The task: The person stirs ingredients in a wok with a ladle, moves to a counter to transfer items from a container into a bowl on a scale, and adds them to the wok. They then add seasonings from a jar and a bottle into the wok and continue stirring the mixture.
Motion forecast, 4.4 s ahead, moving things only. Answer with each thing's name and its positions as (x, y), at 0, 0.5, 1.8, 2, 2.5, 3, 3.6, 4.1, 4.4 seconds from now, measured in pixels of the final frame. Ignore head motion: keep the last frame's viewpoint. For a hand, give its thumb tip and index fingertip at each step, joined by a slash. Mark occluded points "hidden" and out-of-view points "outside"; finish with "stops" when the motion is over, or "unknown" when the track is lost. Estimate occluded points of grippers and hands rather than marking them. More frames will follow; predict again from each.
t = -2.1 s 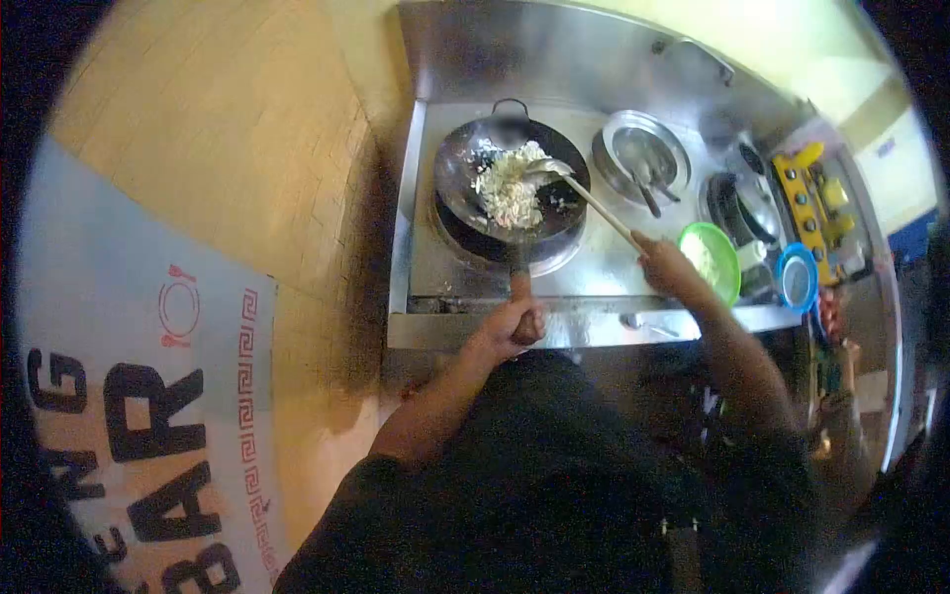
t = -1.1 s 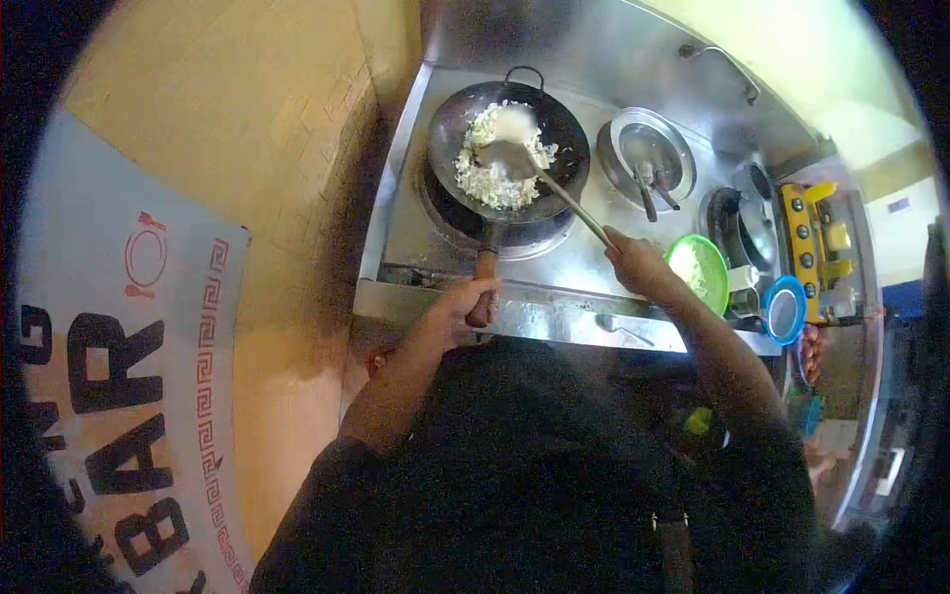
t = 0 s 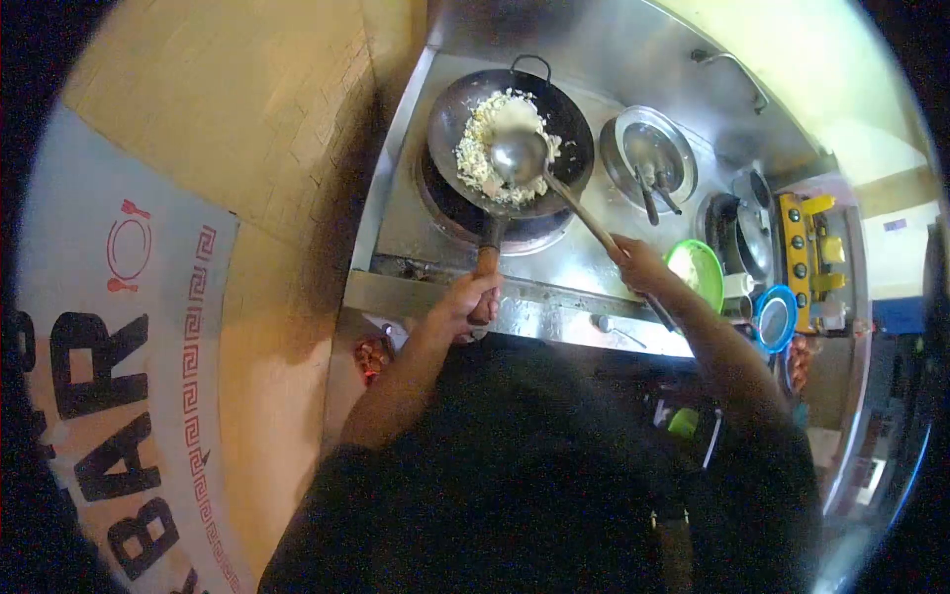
black wok with wooden handle: (511, 144) (512, 142) (541, 188) (529, 167) (524, 148) (521, 151) (518, 160) (517, 147) (513, 148)
long-handled metal ladle: (579, 211) (584, 190) (621, 212) (644, 223) (562, 178) (581, 201) (586, 230) (538, 186) (546, 189)
left hand: (501, 280)/(496, 288) (498, 278)/(494, 288) (530, 316)/(526, 325) (524, 287)/(520, 293) (508, 283)/(507, 284) (506, 281)/(504, 287) (524, 291)/(519, 292) (511, 286)/(507, 289) (509, 286)/(506, 289)
right hand: (611, 242)/(609, 232) (615, 241)/(614, 221) (696, 288)/(675, 246) (706, 283)/(682, 244) (602, 230)/(597, 199) (619, 259)/(610, 225) (628, 286)/(620, 254) (558, 220)/(551, 216) (563, 227)/(555, 226)

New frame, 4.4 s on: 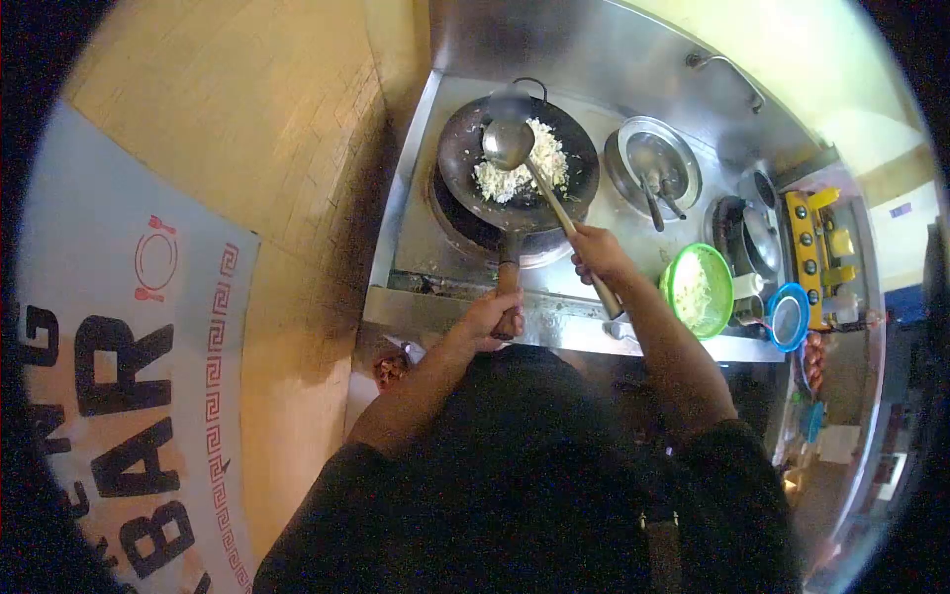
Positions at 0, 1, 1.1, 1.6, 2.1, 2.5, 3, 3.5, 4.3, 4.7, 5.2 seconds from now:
black wok with wooden handle: (518, 163) (522, 165) (524, 166) (533, 183) (530, 163) (532, 179) (532, 179) (535, 183) (522, 164) (515, 161) (508, 162)
long-handled metal ladle: (552, 200) (571, 205) (554, 211) (645, 229) (584, 197) (581, 210) (582, 173) (606, 212) (579, 201) (571, 219) (561, 211)
left hand: (521, 295)/(519, 298) (514, 280)/(521, 294) (513, 280)/(519, 294) (540, 297)/(535, 307) (520, 286)/(512, 287) outside/(683, 561) (595, 341)/(578, 325) (560, 304)/(557, 312) (528, 293)/(524, 300) stops
right hand: (570, 237)/(563, 236) (595, 270)/(594, 243) (584, 277)/(582, 248) (710, 286)/(690, 249) (604, 239)/(603, 216) (631, 253)/(613, 223) (608, 231)/(603, 207) (663, 266)/(644, 232) (609, 243)/(604, 230) (609, 247)/(606, 239) (593, 245)/(596, 258)

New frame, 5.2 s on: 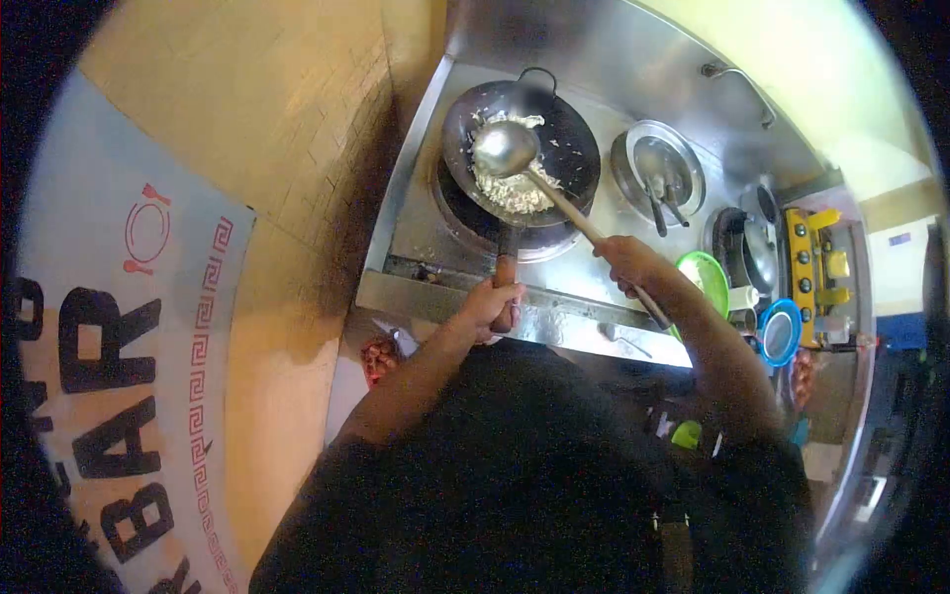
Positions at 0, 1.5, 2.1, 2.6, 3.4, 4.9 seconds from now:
black wok with wooden handle: (521, 154) (543, 181) (539, 162) (541, 174) (536, 159) (539, 159)
long-handled metal ladle: (568, 209) (616, 249) (558, 209) (652, 220) (588, 219) (562, 208)
left hand: (523, 288)/(518, 292) (551, 296)/(546, 301) (534, 291)/(529, 296) (548, 295)/(544, 301) (530, 297)/(526, 298) (530, 292)/(525, 299)
right hand: (599, 247)/(599, 260) (647, 306)/(639, 270) (595, 272)/(587, 235) (708, 272)/(684, 236) (615, 255)/(609, 241) (596, 268)/(591, 229)

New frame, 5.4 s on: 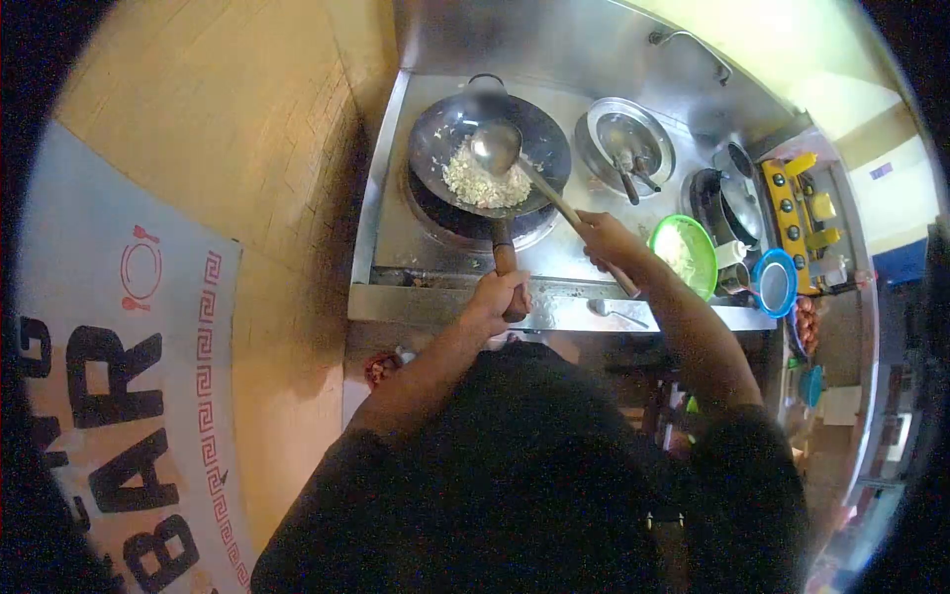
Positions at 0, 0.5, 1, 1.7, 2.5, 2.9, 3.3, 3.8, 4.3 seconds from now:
black wok with wooden handle: (488, 154) (487, 152) (488, 152) (488, 151) (500, 168) (522, 207) (510, 200) (500, 161) (493, 149)
long-handled metal ladle: (555, 199) (582, 213) (558, 190) (553, 178) (567, 231) (579, 246) (588, 242) (611, 193) (558, 184)
left hand: (525, 273)/(523, 281) (518, 275)/(516, 281) (518, 276)/(513, 283) (513, 273)/(509, 283) (532, 280)/(528, 293) (538, 326)/(538, 340) (517, 353)/(523, 335) (507, 277)/(511, 274) (504, 279)/(503, 274)
right hand: (584, 228)/(584, 233) (616, 250)/(607, 241) (588, 222)/(583, 218) (584, 217)/(578, 198) (607, 294)/(596, 247) (656, 314)/(626, 270) (659, 312)/(631, 275) (674, 235)/(651, 206) (593, 219)/(584, 211)

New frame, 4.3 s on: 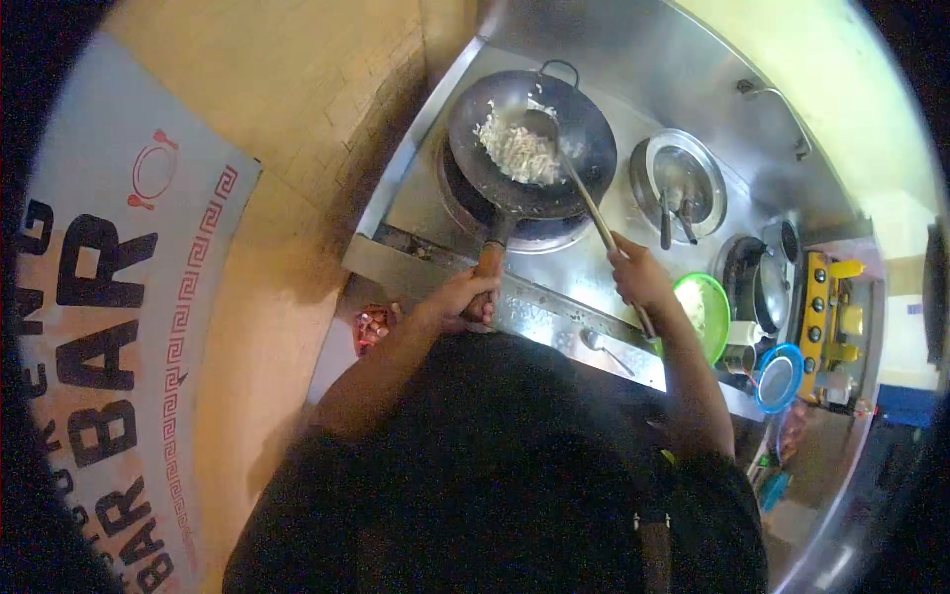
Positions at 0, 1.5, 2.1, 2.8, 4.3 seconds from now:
long-handled metal ladle: (589, 203) (556, 163) (575, 215) (643, 248) (602, 182)
left hand: (499, 283)/(501, 277) (490, 274)/(489, 275) (512, 290)/(505, 303) (515, 289)/(510, 300) (500, 287)/(500, 281)
right hand: (612, 253)/(607, 240) (579, 232)/(578, 190) (600, 291)/(598, 247) (697, 324)/(678, 279) (631, 235)/(624, 214)

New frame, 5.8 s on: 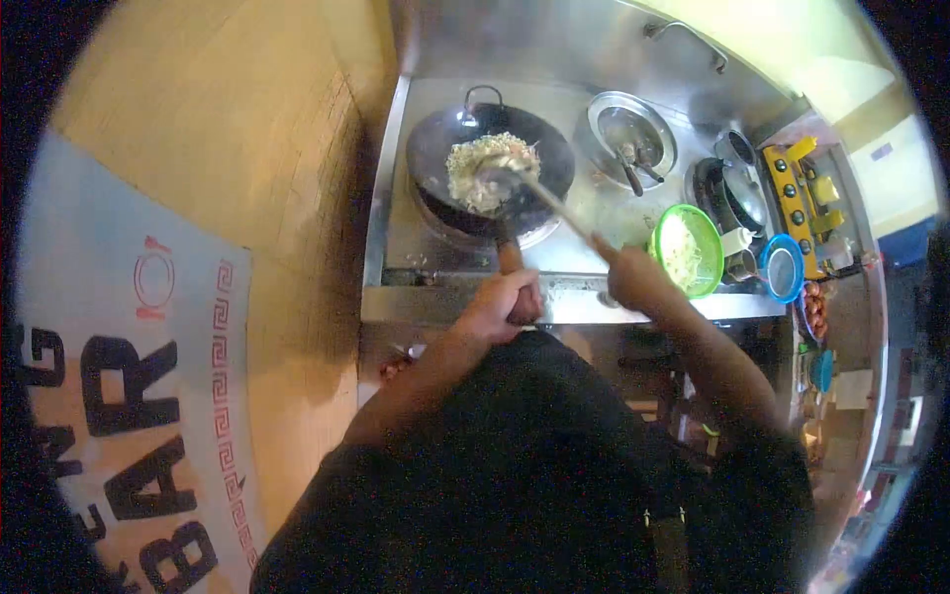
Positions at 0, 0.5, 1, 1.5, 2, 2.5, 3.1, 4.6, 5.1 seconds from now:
long-handled metal ladle: (561, 211) (575, 208) (564, 162) (556, 193) (553, 197) (547, 174) (532, 174) (562, 181) (654, 246)
left hand: (531, 276)/(527, 287) (541, 280)/(539, 286) (510, 270)/(510, 275) (513, 276)/(511, 274) (513, 272)/(510, 273) (509, 272)/(508, 275) (511, 270)/(512, 278) (512, 342)/(518, 346) (557, 344)/(554, 350)
right hand: (615, 278)/(599, 237) (635, 263)/(611, 225) (601, 223)/(596, 196) (585, 225)/(586, 226) (589, 223)/(589, 224) (576, 197)/(577, 205) (577, 218)/(564, 189) (572, 225)/(571, 205) (732, 359)/(729, 357)

